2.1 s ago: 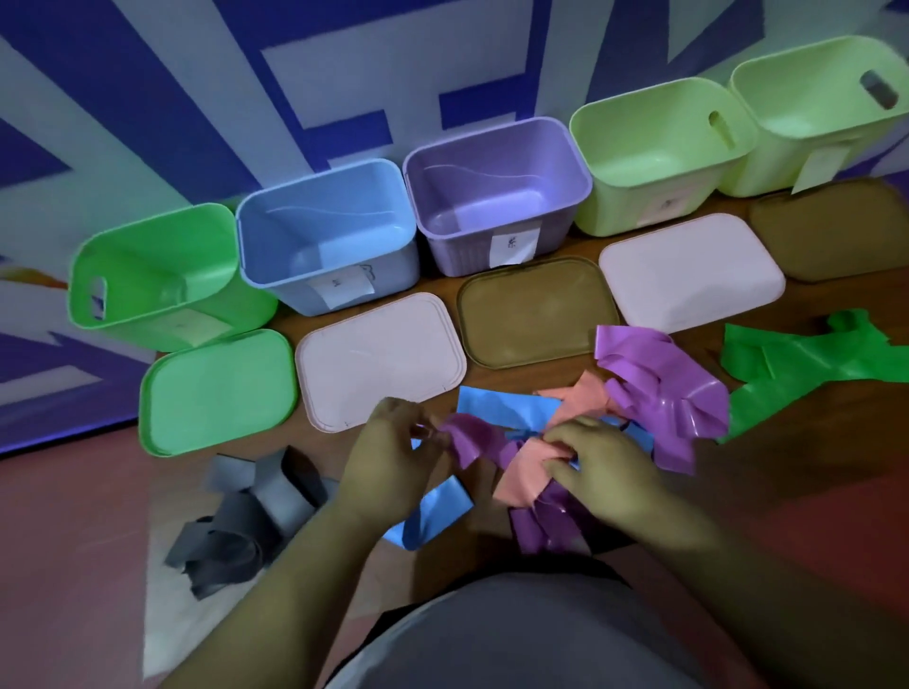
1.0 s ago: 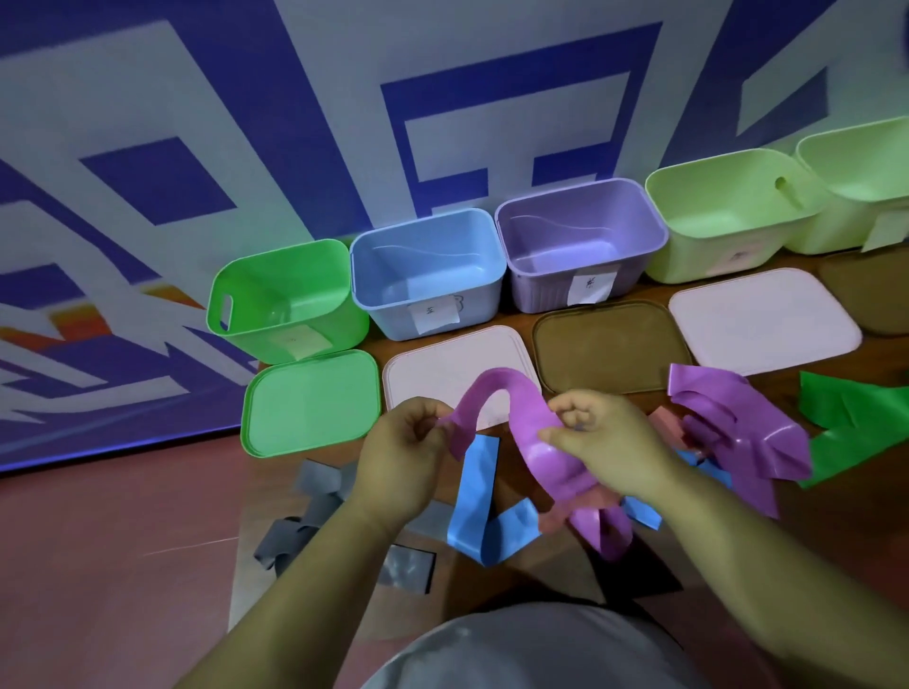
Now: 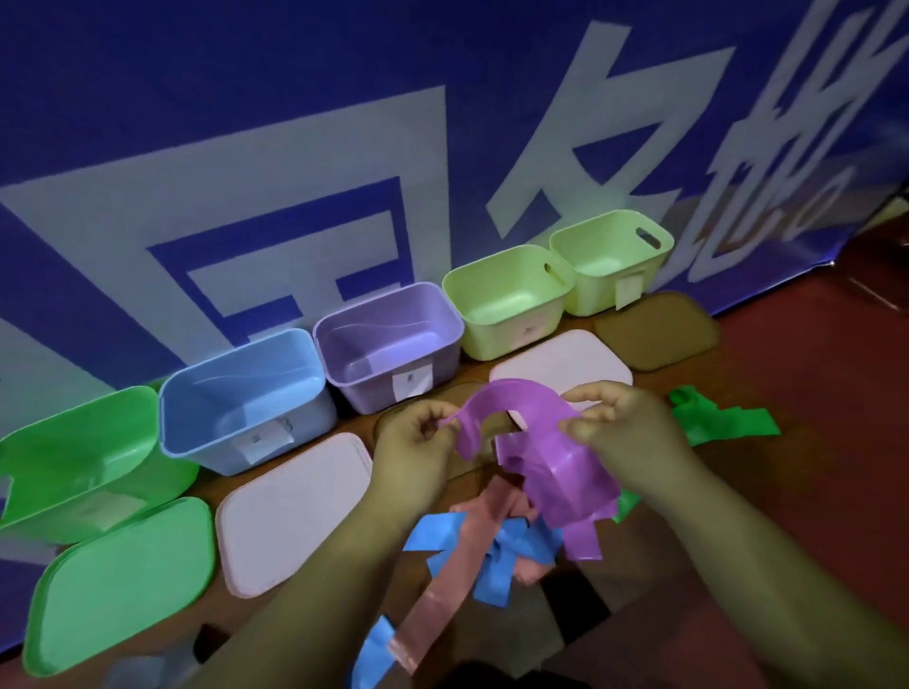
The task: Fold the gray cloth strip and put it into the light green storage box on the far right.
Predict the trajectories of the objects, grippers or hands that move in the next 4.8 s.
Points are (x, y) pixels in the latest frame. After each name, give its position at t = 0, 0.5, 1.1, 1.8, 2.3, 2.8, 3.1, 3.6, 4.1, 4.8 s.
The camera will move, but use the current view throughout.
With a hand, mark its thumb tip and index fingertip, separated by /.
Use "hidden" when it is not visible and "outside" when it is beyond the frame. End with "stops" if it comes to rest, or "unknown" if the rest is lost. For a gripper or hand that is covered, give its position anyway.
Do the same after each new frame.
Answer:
purple cloth strip: (537, 426) (552, 472) (574, 474) stops
blue cloth strip: (500, 561) (500, 561) (505, 562) (532, 526) (436, 560) (335, 603) (339, 590) (324, 621) stops
blue cloth strip: (440, 534) (440, 534) (440, 534) (440, 534) (415, 533) (392, 533) (407, 538) (386, 512) (357, 559) (366, 587)
salmon pink cloth strips: (469, 554) (469, 554) (469, 554) (469, 554) (469, 554) (469, 554) (469, 554) (469, 554) (469, 554) (485, 536)
left hand: (451, 425)/(463, 431) (516, 466)/(520, 456) (483, 553)/(463, 520) (503, 541)/(508, 503) (419, 540)/(420, 532) (291, 632)/(296, 625) (319, 643)/(322, 620) (394, 562)/(394, 544) (315, 587)/(319, 575) (439, 582)/(429, 548)
right hand: (561, 426)/(563, 404) (590, 485)/(586, 457) (522, 556)/(515, 534) (525, 511)/(515, 491) (453, 507)/(450, 493) (401, 547)/(401, 524) (438, 547)/(433, 529) (379, 492)/(379, 455) (373, 521)/(380, 505) (507, 576)/(517, 530)

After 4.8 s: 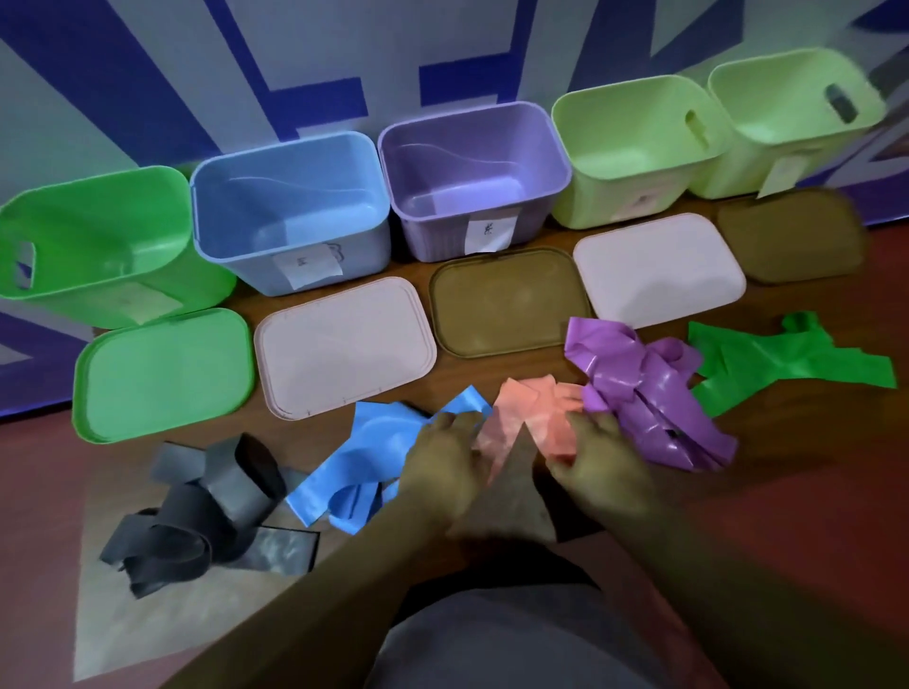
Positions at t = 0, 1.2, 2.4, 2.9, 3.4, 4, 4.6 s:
gray cloth strips: (202, 514) (202, 514) (202, 514) (202, 514) (244, 498) (204, 486) (236, 489)
salmon pink cloth strips: (531, 416) (591, 463) (525, 459) (536, 422) stops
left hand: (486, 452)/(477, 418) (550, 417)/(553, 406) (425, 456)/(427, 442) (277, 506)/(268, 488) (141, 548)/(128, 535) (54, 475)/(70, 458) (107, 456)/(109, 447)
right hand: (553, 461)/(571, 419) (612, 461)/(616, 450) (508, 447)/(504, 416) (374, 480)/(374, 448) (221, 505)/(243, 451) (148, 479)/(114, 435) (178, 460)/(181, 448)

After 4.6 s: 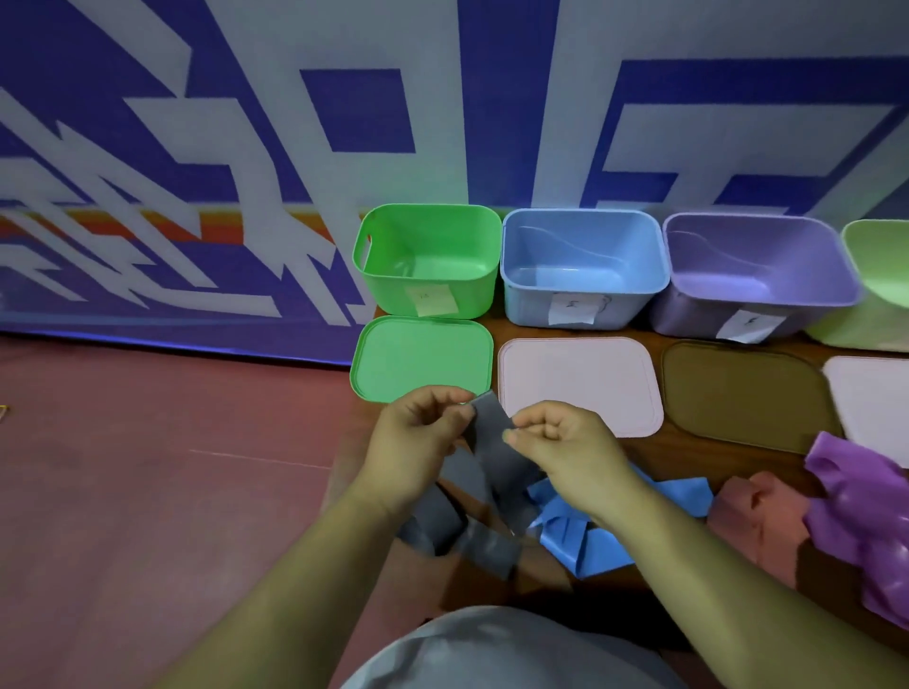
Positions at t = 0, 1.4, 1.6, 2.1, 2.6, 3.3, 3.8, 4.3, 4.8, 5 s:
gray cloth strips: (483, 476) (420, 480) (418, 477) (407, 479) (407, 480) (409, 474) (417, 441) (418, 449) stops
left hand: (465, 410)/(472, 403) (333, 393)/(339, 387) (326, 388)/(331, 381) (307, 393)/(311, 387) (310, 397)/(312, 389) (335, 381)/(341, 377) (353, 364)/(362, 357) (355, 381)/(368, 378) (352, 378)/(372, 379) (364, 392)/(365, 379)
right hand: (504, 433)/(507, 423) (471, 456)/(471, 452) (450, 435)/(451, 427) (411, 423)/(417, 409) (410, 424)/(409, 420) (439, 398)/(440, 391) (405, 395)/(407, 382) (388, 384)/(389, 377) (388, 387)/(396, 381) (384, 387)/(398, 358)

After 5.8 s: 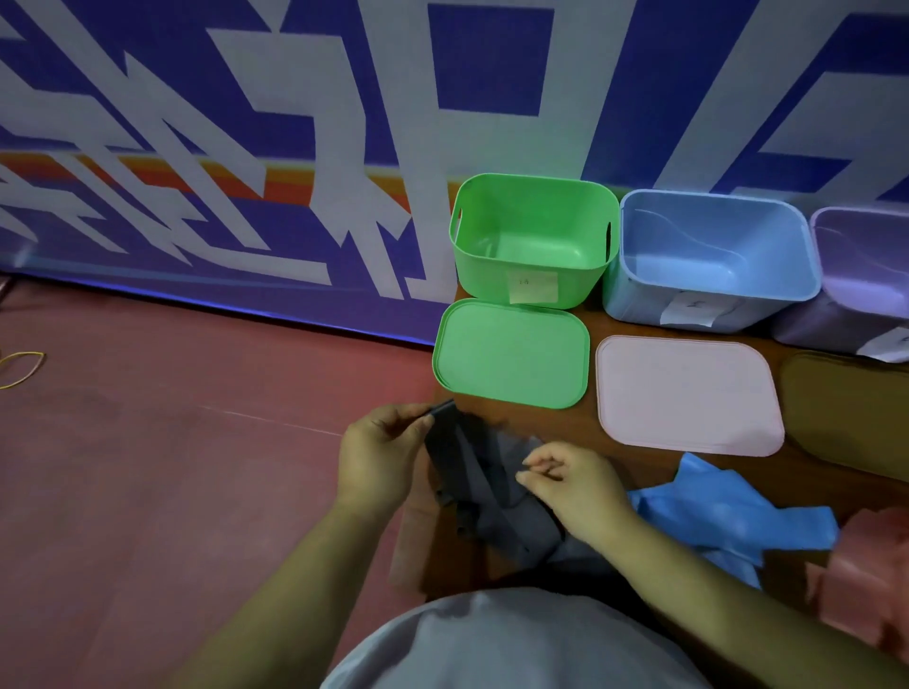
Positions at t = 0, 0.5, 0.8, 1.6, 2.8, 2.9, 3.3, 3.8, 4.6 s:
gray cloth strips: (486, 483) (485, 478) (500, 477) (559, 462) (561, 449) (561, 448) (559, 456) (498, 458) (497, 469)
left hand: (427, 417)/(434, 411) (422, 408)/(427, 402) (426, 393)/(429, 389) (511, 407)/(517, 407) (531, 393)/(539, 389) (534, 393)/(543, 389) (536, 414)/(539, 396) (445, 394)/(452, 383) (460, 414)/(467, 404)
right hand: (518, 479)/(526, 473) (525, 516)/(536, 502) (553, 519)/(550, 488) (619, 450)/(599, 427) (559, 405)/(577, 384) (560, 404)/(579, 383) (559, 404)/(576, 392) (538, 467)/(539, 460) (572, 535)/(583, 543)

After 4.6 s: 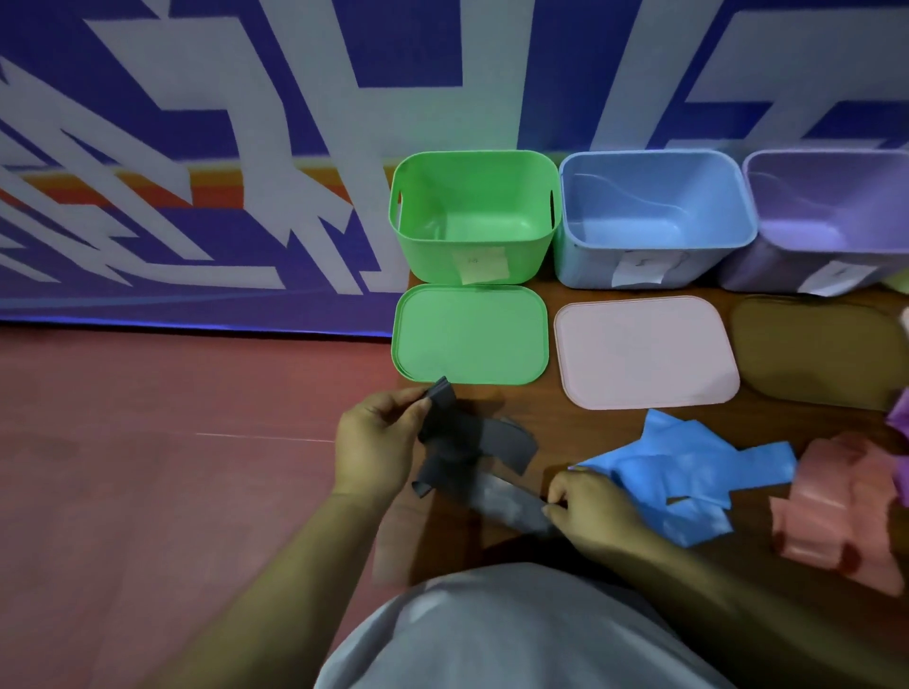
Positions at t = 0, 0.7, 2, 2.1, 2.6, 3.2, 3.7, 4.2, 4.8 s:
gray cloth strips: (466, 452) (514, 443) (527, 390) (527, 395) (530, 399) (552, 397) (592, 367) (619, 395) (631, 382)
left hand: (420, 403)/(425, 391) (472, 401)/(480, 391) (500, 353)/(510, 344) (501, 354)/(513, 347) (505, 357)/(518, 337) (519, 341)/(521, 301) (570, 341)/(591, 299) (593, 342)/(604, 283) (628, 335)/(633, 263)
right hand: (549, 505)/(560, 511) (574, 455)/(576, 432) (552, 367)/(554, 345) (549, 365)/(556, 343) (547, 358)/(566, 326) (561, 318)/(574, 296) (603, 301)/(611, 281) (642, 350)/(647, 274) (660, 321)/(670, 277)

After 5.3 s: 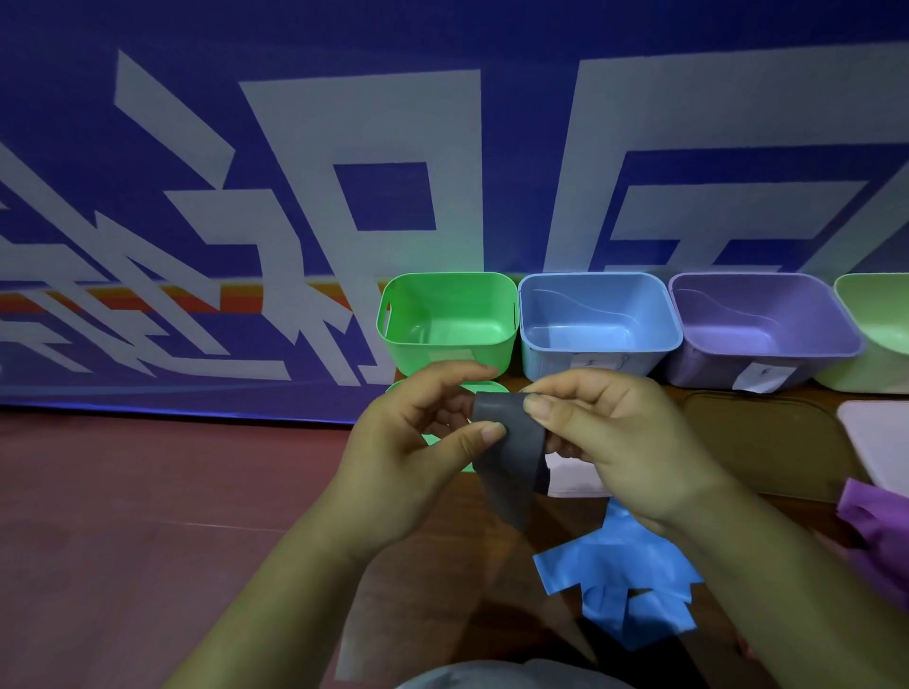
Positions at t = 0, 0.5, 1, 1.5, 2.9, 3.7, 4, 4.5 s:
gray cloth strips: (508, 452) (511, 465) (519, 451) (520, 439) (523, 432) (524, 429) (524, 439) (545, 443)
left hand: (499, 428)/(498, 375) (494, 405)/(502, 381) (498, 425)/(502, 382) (505, 439)/(502, 376) (502, 395)/(507, 365) (508, 399)/(503, 365) (504, 383)/(499, 363) (519, 432)/(509, 347)
right hand: (527, 401)/(520, 403) (520, 434)/(521, 379) (537, 423)/(530, 383) (538, 434)/(532, 373) (546, 406)/(541, 369) (540, 433)/(526, 360) (539, 428)/(535, 361) (559, 385)/(538, 355)

